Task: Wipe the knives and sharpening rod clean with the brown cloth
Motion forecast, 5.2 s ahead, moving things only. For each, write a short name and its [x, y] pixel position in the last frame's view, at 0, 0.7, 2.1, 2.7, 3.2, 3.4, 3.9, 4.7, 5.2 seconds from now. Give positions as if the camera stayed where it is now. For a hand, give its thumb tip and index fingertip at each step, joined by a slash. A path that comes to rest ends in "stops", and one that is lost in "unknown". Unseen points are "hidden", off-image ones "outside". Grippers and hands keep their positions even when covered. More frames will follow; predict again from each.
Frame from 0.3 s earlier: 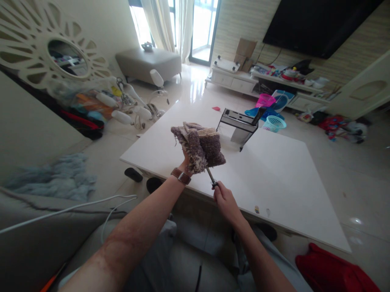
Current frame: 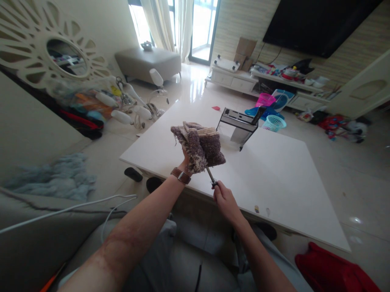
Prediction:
brown patterned cloth: hidden [199, 144] [187, 135] [186, 134] [185, 138] [186, 137] [193, 139] [228, 165] [232, 172]
black-handled sharpening rod: [211, 176] [215, 171] [269, 104] [268, 100] [249, 108] [244, 112] [242, 116] stops
right hand: [214, 186]/[211, 191] [218, 182]/[217, 185] [286, 100]/[281, 101] [281, 97]/[279, 94] [250, 105]/[255, 98] [246, 110]/[249, 103] [238, 116]/[240, 118] [248, 165]/[245, 162] [253, 173]/[249, 170]

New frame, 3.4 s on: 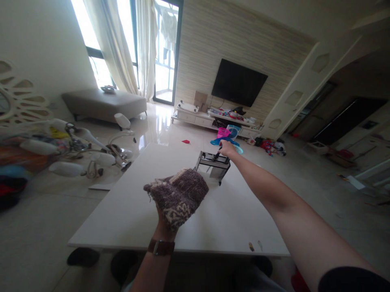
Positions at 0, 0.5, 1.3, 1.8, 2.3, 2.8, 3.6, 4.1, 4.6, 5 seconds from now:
brown patterned cloth: [178, 196] [186, 198] [222, 211] [226, 218] [222, 217] [221, 217] [224, 222] [225, 226] [225, 226] [233, 221]
left hand: [157, 182]/[184, 170] [167, 179]/[189, 170] [207, 200]/[211, 198] [213, 208]/[216, 204] [208, 206]/[210, 203] [209, 206]/[209, 203] [211, 210]/[210, 212] [216, 215]/[215, 215] [216, 215]/[215, 216] [224, 214]/[222, 213]
right hand: [218, 153]/[220, 147] [217, 164]/[218, 164] [236, 207]/[232, 203] [241, 213]/[236, 209] [236, 211]/[232, 208] [234, 211]/[231, 208] [235, 215]/[233, 212] [232, 217]/[234, 215] [234, 223]/[235, 216] [242, 217]/[241, 208]

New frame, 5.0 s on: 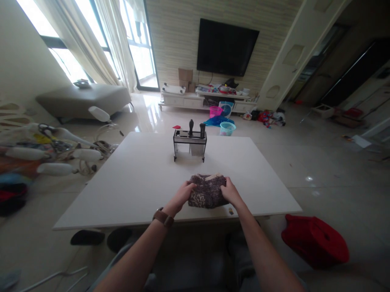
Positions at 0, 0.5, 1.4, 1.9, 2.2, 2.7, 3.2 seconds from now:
brown patterned cloth: [208, 191] [212, 194] [192, 197] stops
black-handled steel cleaver: [198, 146] [198, 146] [198, 146] [198, 134] [193, 114] [172, 146] [163, 149]
left hand: [197, 186]/[196, 186] [204, 197]/[203, 192] [183, 186]/[183, 190] [180, 185]/[181, 187] [180, 184]/[182, 189] [186, 175]/[195, 171] [174, 168]/[173, 172]
right hand: [221, 187]/[221, 179] [224, 192]/[227, 187] [202, 138]/[208, 131] [204, 115]/[207, 111] [206, 88]/[206, 80] [203, 159]/[208, 162] [198, 187]/[202, 187]

